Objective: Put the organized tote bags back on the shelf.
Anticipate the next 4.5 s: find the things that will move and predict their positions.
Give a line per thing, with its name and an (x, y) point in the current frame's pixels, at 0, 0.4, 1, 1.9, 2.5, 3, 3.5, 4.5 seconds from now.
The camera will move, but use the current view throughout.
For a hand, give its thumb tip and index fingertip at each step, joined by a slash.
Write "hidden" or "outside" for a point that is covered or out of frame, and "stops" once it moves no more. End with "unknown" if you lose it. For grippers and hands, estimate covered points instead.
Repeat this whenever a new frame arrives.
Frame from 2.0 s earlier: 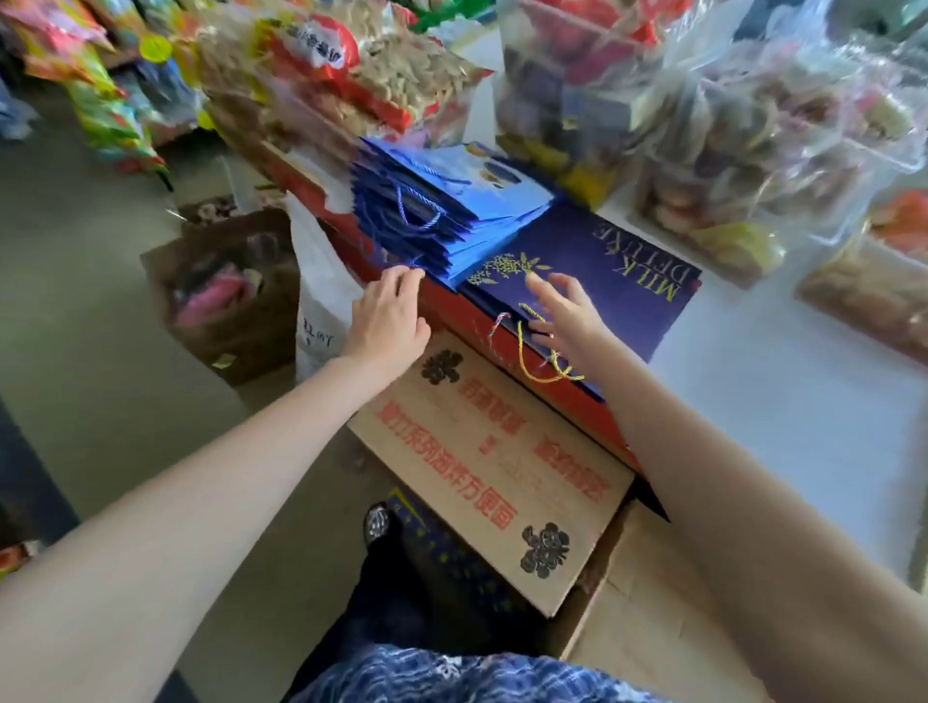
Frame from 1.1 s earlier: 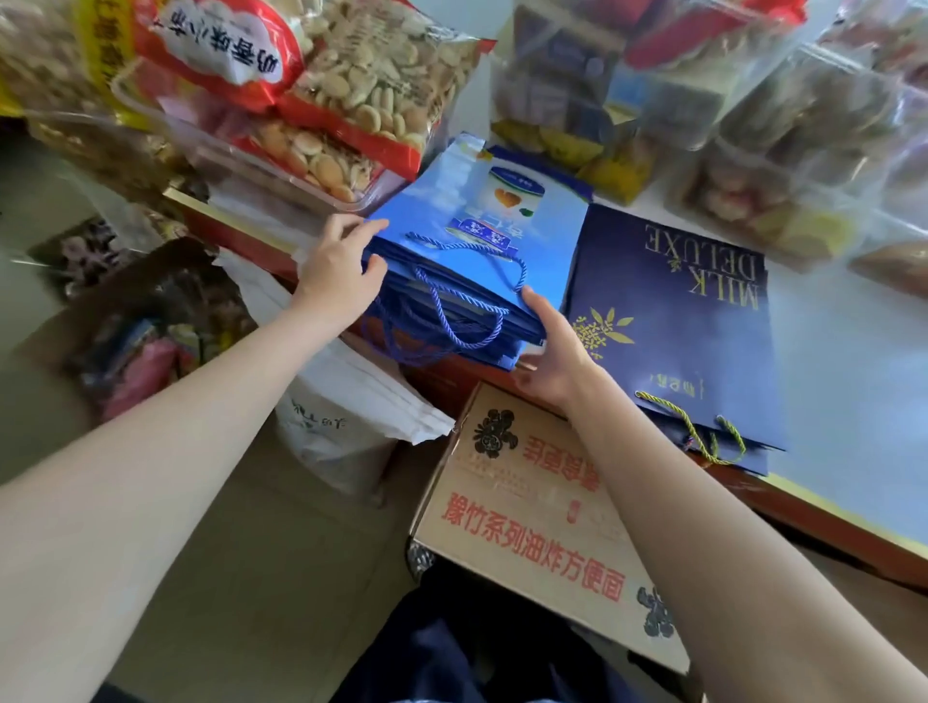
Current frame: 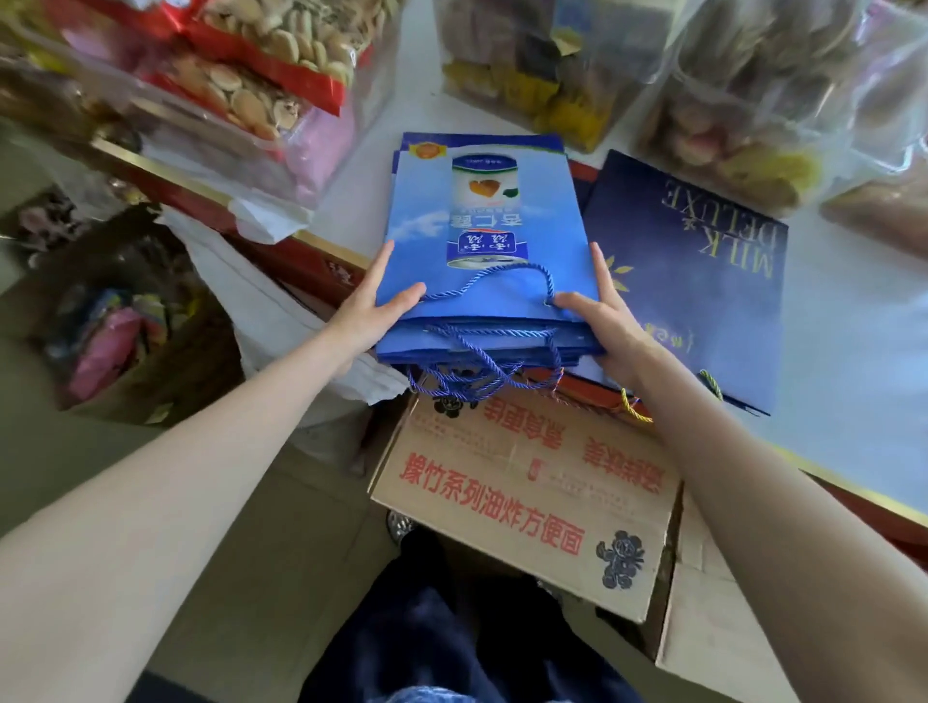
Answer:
stack of light blue tote bags: (486, 246) (623, 403) outside outside outside outside outside outside
left hand: (424, 284)/(398, 241) (482, 385)/(426, 328) outside outside outside outside outside outside
right hand: (547, 297)/(586, 244) (656, 371)/(663, 289) outside outside outside outside outside outside

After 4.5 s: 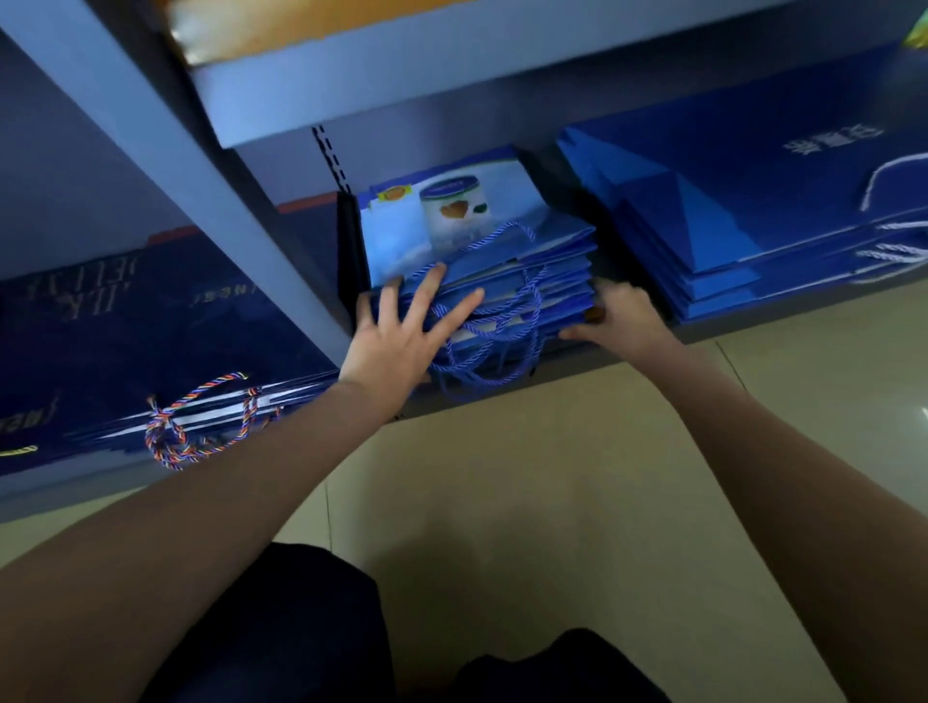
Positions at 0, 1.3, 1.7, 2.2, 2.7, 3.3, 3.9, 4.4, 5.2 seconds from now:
stack of light blue tote bags: (471, 261) (459, 265) (465, 253) (510, 276) stops
left hand: (429, 381)/(473, 285) (434, 353)/(437, 256) (438, 350)/(455, 254) unknown
right hand: (559, 332)/(580, 290) (536, 345)/(572, 221) (575, 336)/(605, 231) unknown

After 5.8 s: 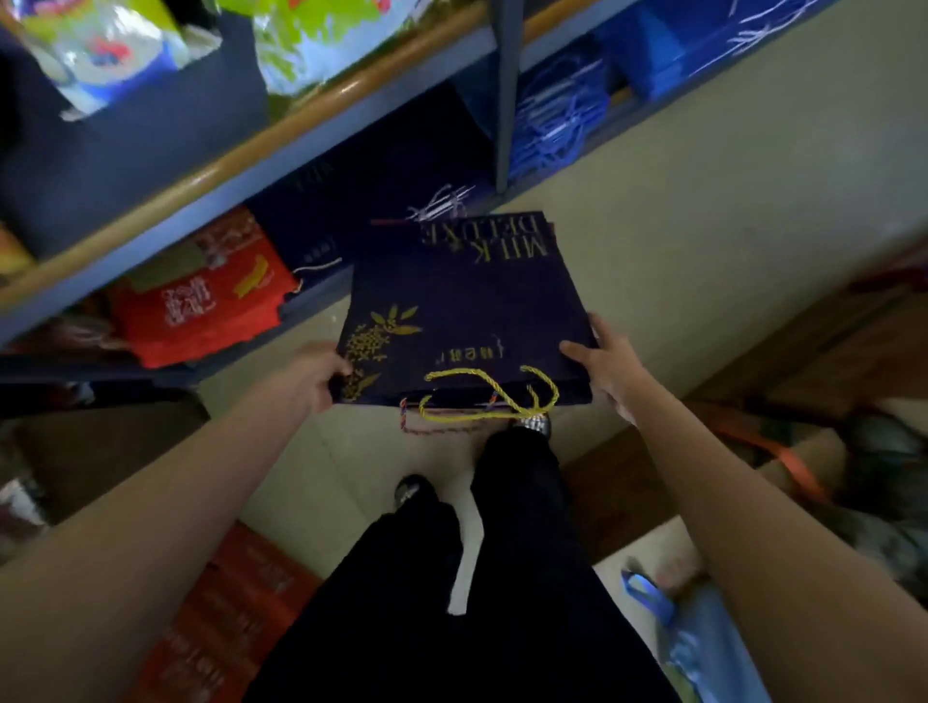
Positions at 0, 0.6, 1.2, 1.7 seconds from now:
navy Milk Deluxe tote bags: (461, 312) (316, 261) (391, 190) (284, 246)
left hand: (344, 378)/(364, 361) (273, 342)/(271, 322) (350, 229)/(347, 224) (247, 285)/(229, 284)
right hand: (562, 344)/(568, 317) (392, 261)/(397, 241) (451, 181)/(455, 176) (359, 226)/(365, 216)

